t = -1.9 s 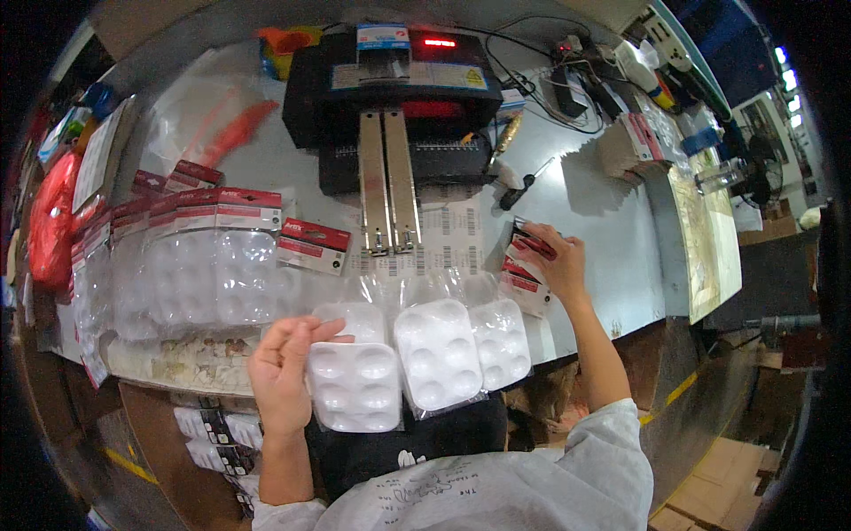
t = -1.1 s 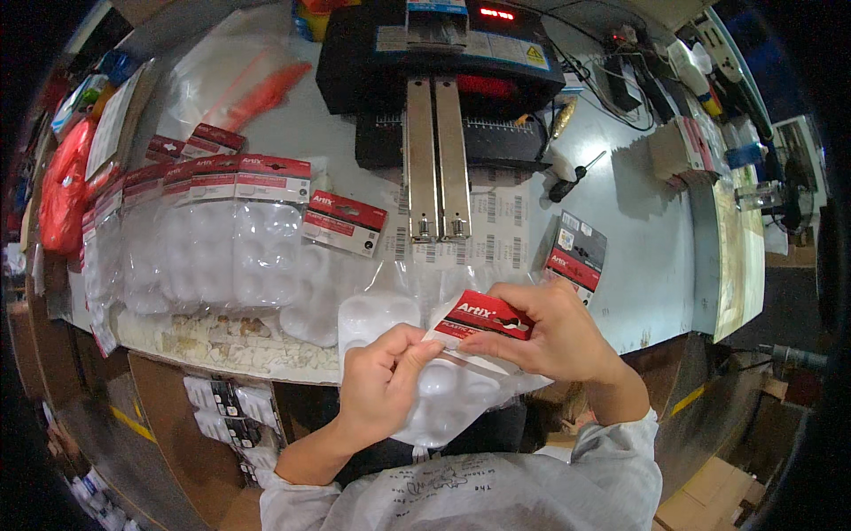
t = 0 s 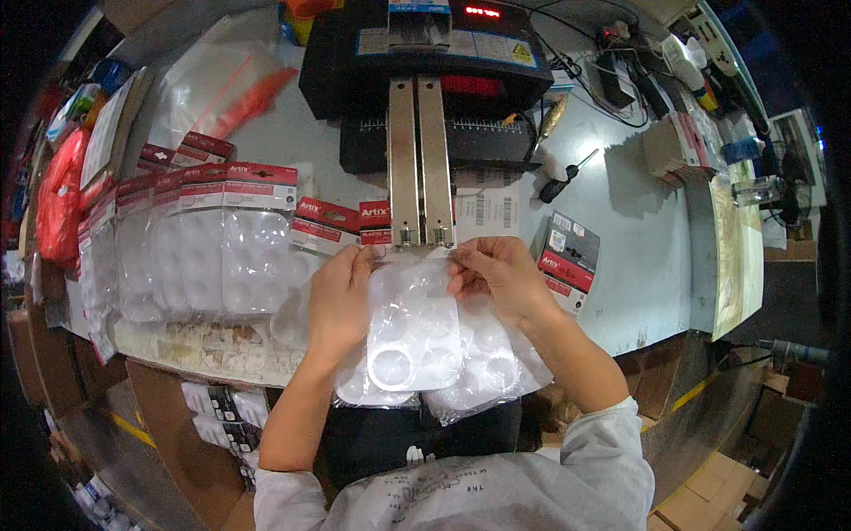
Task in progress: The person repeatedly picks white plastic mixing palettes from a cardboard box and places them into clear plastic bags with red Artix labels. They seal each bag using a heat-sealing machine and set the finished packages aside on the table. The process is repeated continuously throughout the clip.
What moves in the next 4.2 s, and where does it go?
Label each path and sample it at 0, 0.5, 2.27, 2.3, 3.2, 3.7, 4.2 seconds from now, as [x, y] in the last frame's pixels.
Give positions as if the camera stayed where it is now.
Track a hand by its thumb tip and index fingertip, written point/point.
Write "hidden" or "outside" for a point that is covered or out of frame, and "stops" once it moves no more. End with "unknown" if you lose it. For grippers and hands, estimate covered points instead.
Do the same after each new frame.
bagged white palette: [412, 332] [264, 310] [276, 293] [276, 293] hidden hidden hidden
red Artix header card: [382, 228] [236, 222] [233, 231] [233, 231] hidden hidden hidden
bagged white palette: [364, 326] [364, 326] [404, 391] [404, 392] [261, 306] [266, 313] [266, 313]
red Artix header card: hidden [567, 262] [412, 319] [413, 318] [230, 226] [228, 238] [228, 238]
bagged white palette: hidden hidden hidden hidden [372, 349] [363, 350] [386, 400]
left hand: [368, 249]/[366, 267] [219, 254]/[216, 253] [353, 330]/[368, 333] [352, 329]/[367, 332] [223, 259]/[216, 246] [319, 302]/[312, 307] [352, 345]/[371, 328]
right hand: [461, 250]/[452, 261] [553, 280]/[571, 219] [476, 330]/[470, 341] [476, 329]/[469, 342] [552, 279]/[571, 219] [549, 311]/[572, 224] [556, 271]/[575, 239]

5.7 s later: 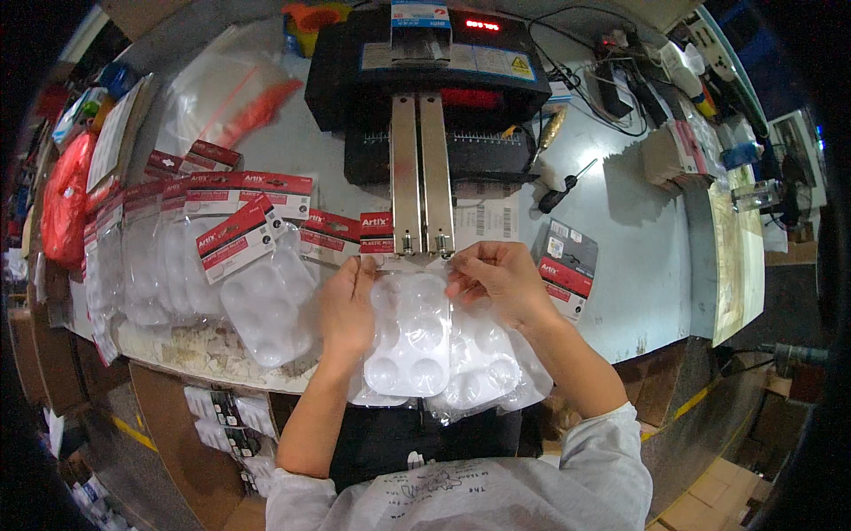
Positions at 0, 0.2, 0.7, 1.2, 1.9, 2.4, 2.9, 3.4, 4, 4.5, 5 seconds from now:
bagged white palette: [407, 335] [407, 335] [413, 330] [240, 303] [228, 323] stops
red Artix header card: [379, 236] [378, 236] [377, 234] [213, 229] [202, 248] [202, 248] [202, 248] [202, 248] [202, 248] hidden hidden
bagged white palette: hidden hidden hidden [376, 354] [434, 396] [430, 396] [434, 401] [410, 384] [378, 332] [235, 282] [235, 282]
red Artix header card: hidden hidden hidden [558, 264] [569, 262] [481, 317] [458, 326] [412, 299] [358, 241] [200, 217] [200, 217]
bagged white palette: hidden hidden hidden hidden hidden hidden hidden hidden hidden [378, 349] [398, 395]
red Artix header card: hidden hidden hidden hidden hidden hidden hidden hidden hidden [557, 271] [588, 292]
left hand: [369, 259]/[374, 271] [369, 261]/[375, 274] [366, 257]/[374, 273] [196, 264]/[179, 255] [413, 351]/[423, 342] [407, 350]/[417, 350] [405, 351]/[409, 352] [365, 318]/[372, 328] [331, 266]/[332, 269] [348, 307]/[331, 302] [370, 344]/[379, 344]
right hand: [458, 255]/[451, 265] [458, 256]/[451, 266] [459, 251]/[453, 261] [543, 300]/[567, 228] [558, 283]/[563, 255] [471, 340]/[485, 304] [461, 347]/[480, 320] [466, 324]/[464, 341] [514, 233]/[508, 241] [545, 299]/[566, 221] [565, 281]/[580, 250]

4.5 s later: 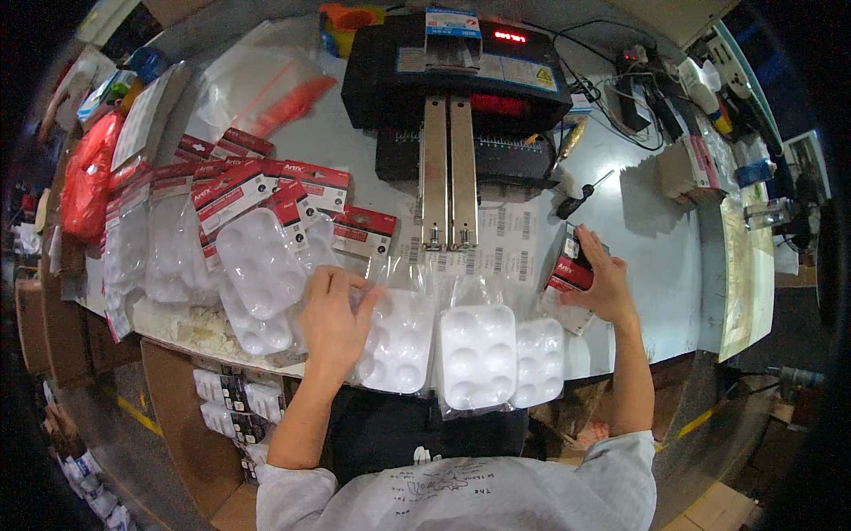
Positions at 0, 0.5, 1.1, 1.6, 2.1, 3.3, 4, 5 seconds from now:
bagged white palette: [395, 340] [412, 383] [442, 397] [427, 360] [435, 321] [200, 254] stops
red Artix header card: [572, 269] [598, 279] [474, 320] [435, 276] [408, 228] [193, 184] stops
bagged white palette: hidden hidden hidden hidden hidden [396, 340] [417, 394] [433, 353]
red Artix header card: hidden hidden hidden hidden hidden [575, 271] [454, 295] [434, 266]
left hand: [370, 297]/[353, 291] [392, 329]/[400, 330] [427, 346]/[430, 347] [388, 288]/[393, 299] [392, 252]/[394, 271] [345, 301]/[321, 278] [399, 346]/[396, 327] [393, 283]/[391, 299]
right hand: [559, 303]/[582, 229] [579, 282]/[595, 254] [470, 345]/[487, 311] [477, 301]/[473, 313] [481, 250]/[475, 261] [565, 305]/[585, 238] [445, 323]/[458, 283] [480, 287]/[478, 299]

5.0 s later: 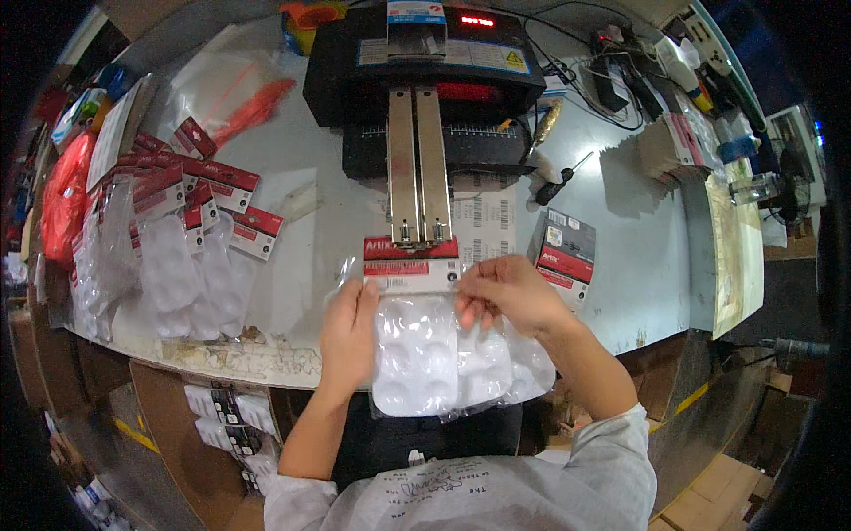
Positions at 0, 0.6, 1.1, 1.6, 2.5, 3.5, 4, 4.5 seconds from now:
bagged white palette: [415, 354] [302, 311] [255, 293] [255, 293] [255, 293] hidden hidden hidden
red Artix header card: [410, 264] [282, 222] [259, 224] [259, 224] [259, 224] hidden hidden hidden
bagged white palette: [350, 306] [350, 306] [353, 331] [415, 408] [406, 340] [278, 291] stops
red Artix header card: hidden [558, 268] [563, 247] [450, 325] [404, 249] [272, 218] stops
bagged white palette: hidden hidden hidden hidden hidden [376, 331] [370, 333] [438, 382]
left hand: [368, 284]/[369, 301] [260, 247]/[257, 248] [318, 283]/[320, 284] [405, 355]/[413, 353] [364, 266]/[369, 282] [243, 245]/[232, 237] [422, 292]/[401, 287] [404, 326]/[395, 320]
right hand: [459, 282]/[458, 294] [543, 244]/[561, 212] [555, 269]/[570, 223] [434, 347]/[456, 311] [454, 266]/[450, 279] [542, 277]/[562, 212] [546, 275]/[561, 216] [551, 296]/[562, 228]

